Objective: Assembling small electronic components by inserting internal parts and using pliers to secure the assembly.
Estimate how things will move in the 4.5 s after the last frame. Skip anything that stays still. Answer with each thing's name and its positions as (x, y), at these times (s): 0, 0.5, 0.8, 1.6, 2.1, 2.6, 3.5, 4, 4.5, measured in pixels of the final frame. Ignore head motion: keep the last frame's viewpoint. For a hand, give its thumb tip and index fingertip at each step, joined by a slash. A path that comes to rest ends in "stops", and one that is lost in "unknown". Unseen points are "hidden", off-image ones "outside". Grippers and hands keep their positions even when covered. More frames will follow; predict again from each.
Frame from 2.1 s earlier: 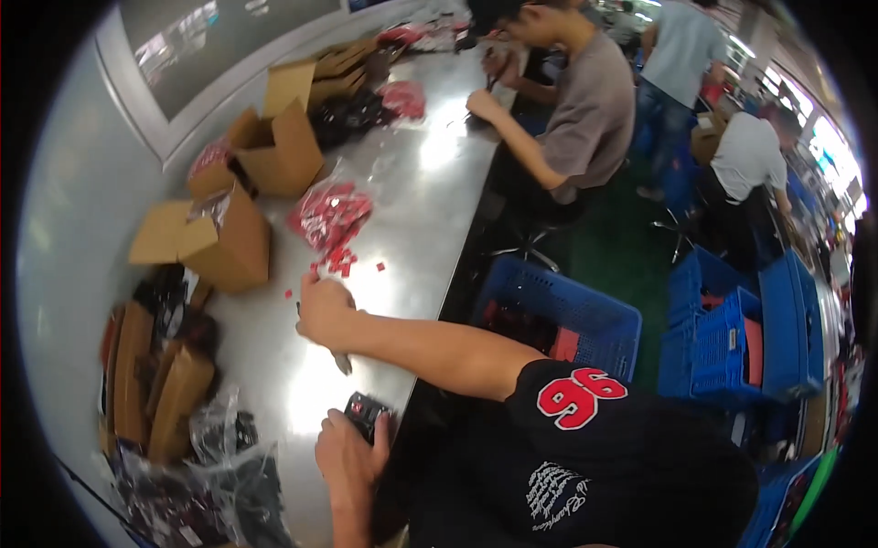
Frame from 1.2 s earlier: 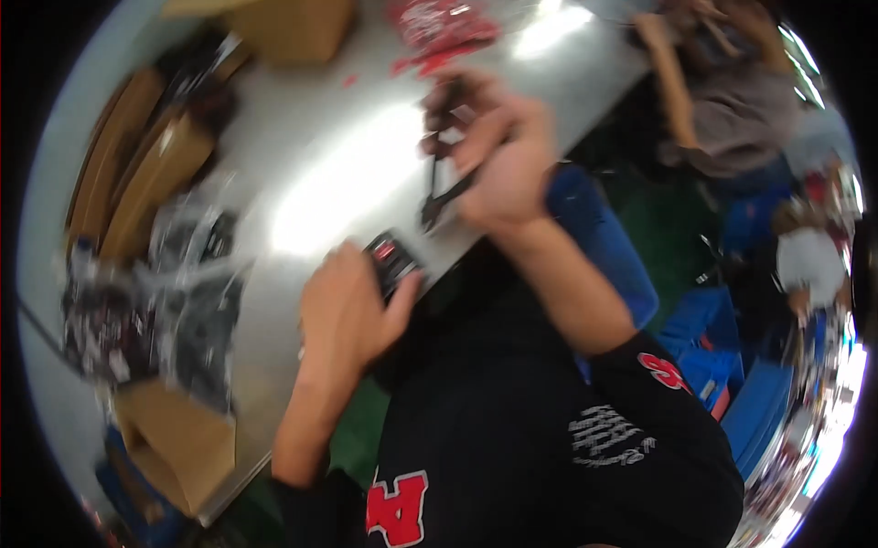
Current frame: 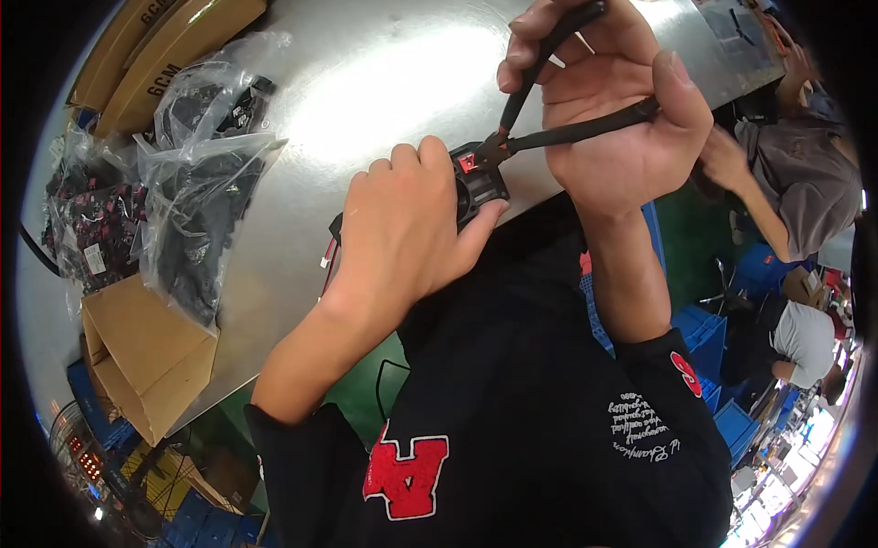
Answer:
black-handled cutting pliers: (528, 126) (507, 137) (489, 185) (513, 130) (504, 127) (486, 141) (606, 116) (518, 103) (519, 106)
right hand: (690, 39)/outside (664, 53)/(499, 21) (631, 169)/(444, 159) outside (676, 20)/outside outside (593, 197)/(590, 145) outside outside

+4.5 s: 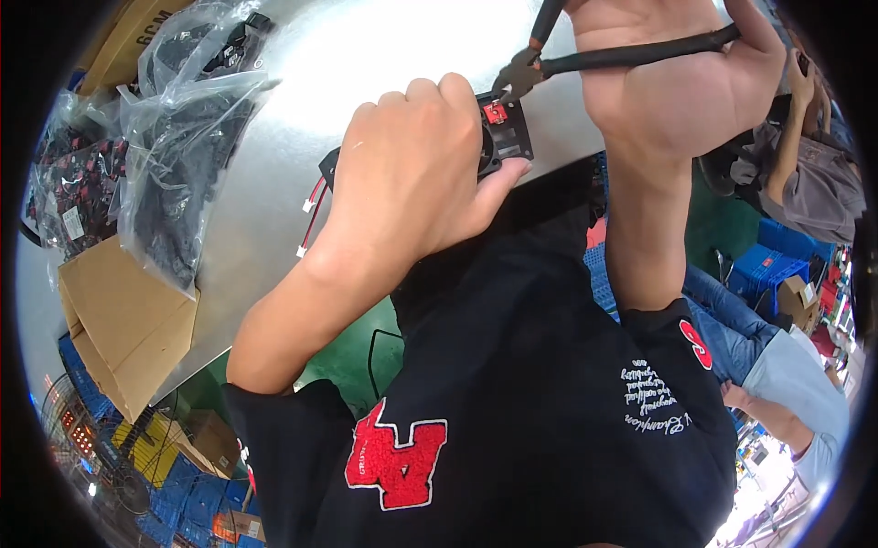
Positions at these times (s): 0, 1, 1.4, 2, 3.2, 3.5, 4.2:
black-handled cutting pliers: (556, 52) (574, 105) (558, 93) (553, 60) (535, 63) (540, 75) hidden
left hand: (513, 162)/(436, 128) (504, 157)/(438, 128) (516, 157)/(434, 128) (502, 155)/(439, 128) (511, 148)/(438, 111) (510, 154)/(448, 121) (510, 163)/(444, 126)

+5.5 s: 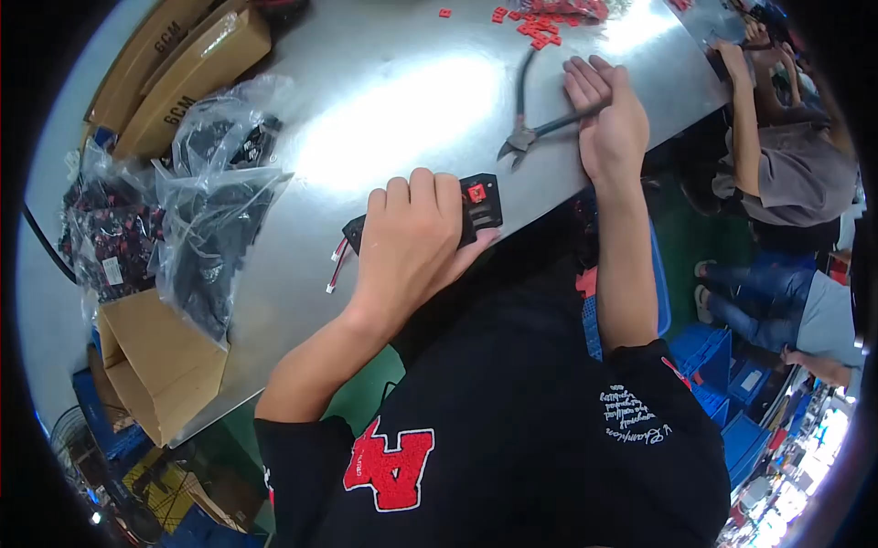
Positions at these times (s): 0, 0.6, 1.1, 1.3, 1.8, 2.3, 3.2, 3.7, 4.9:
black-handled cutting pliers: (535, 123) (614, 136) (614, 136) (614, 136) (491, 54) (430, 152) (367, 197) (546, 101) (531, 118)
black plastic module with wires and red insert: (446, 212) (506, 239) (504, 241) (458, 205) (424, 225) (420, 233) (423, 238) (421, 235) hidden
left hand: (480, 231)/(436, 203) (525, 262)/(491, 229) (519, 257)/(492, 219) (483, 227)/(431, 209) (468, 237)/(409, 214) (468, 242)/(408, 223) (471, 243)/(408, 222) (465, 245)/(412, 233) (416, 226)/(402, 238)
right hand: (627, 72)/(591, 59) (542, 249)/(541, 221) (526, 252)/(538, 238) (515, 115)/(569, 113) (476, 78)/(507, 70) (698, 61)/outside (704, 163)/(488, 54) (697, 67)/(624, 27) (684, 88)/(677, 102)

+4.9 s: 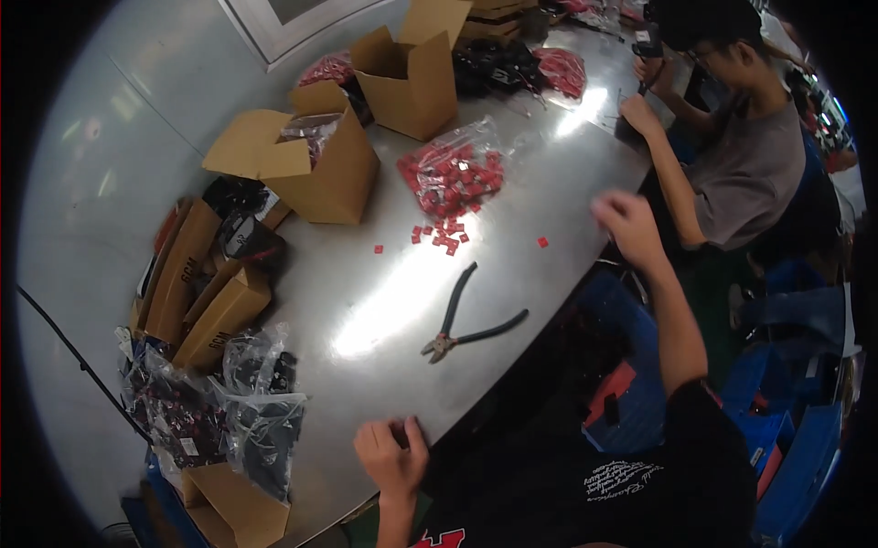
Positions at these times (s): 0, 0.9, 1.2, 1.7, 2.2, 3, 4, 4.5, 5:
black slotted plastic module with wires: hidden (500, 85) (508, 111) (365, 385) (339, 432) (384, 406) (385, 442) (377, 444) (389, 435)
left hand: (410, 420)/(401, 430) (418, 400)/(407, 403) (435, 401)/(424, 401) (359, 367)/(375, 345) (358, 430)/(279, 403) (416, 409)/(360, 365) (398, 467)/(395, 406) (401, 464)/(397, 414) (409, 452)/(414, 421)
right hand: (597, 202)/(599, 216) (510, 16)/(526, 20) (519, 12)/(529, 18) (432, 464)/(433, 455) (510, 127)/(510, 119) (505, 143)/(515, 134) (409, 410)/(398, 388) (394, 426)/(391, 411) (402, 419)/(393, 405)

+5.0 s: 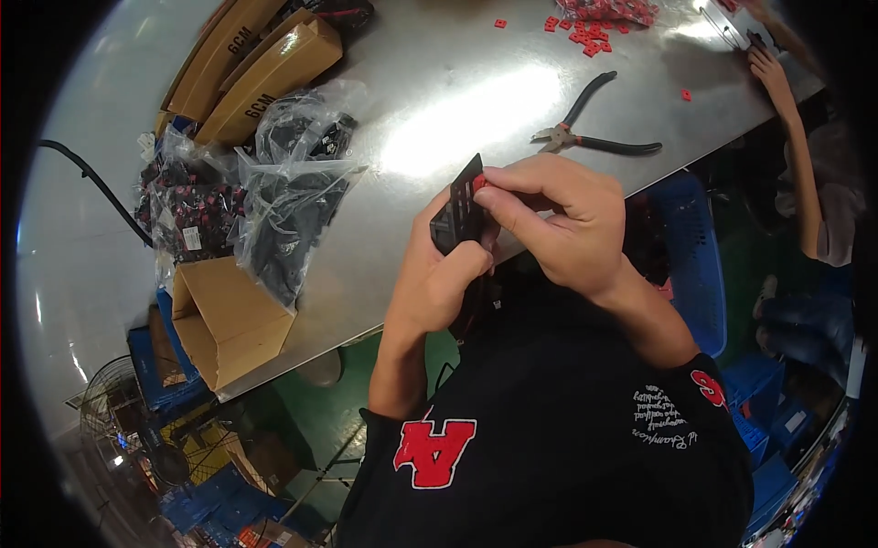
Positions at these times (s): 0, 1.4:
black slotted plastic module with wires: (461, 223) (513, 223)
small red connector with metal pins: (479, 185) (510, 199)
left hand: (482, 251)/(498, 215) (508, 247)/(482, 218)
right hand: (493, 200)/(489, 176) (531, 214)/(539, 160)

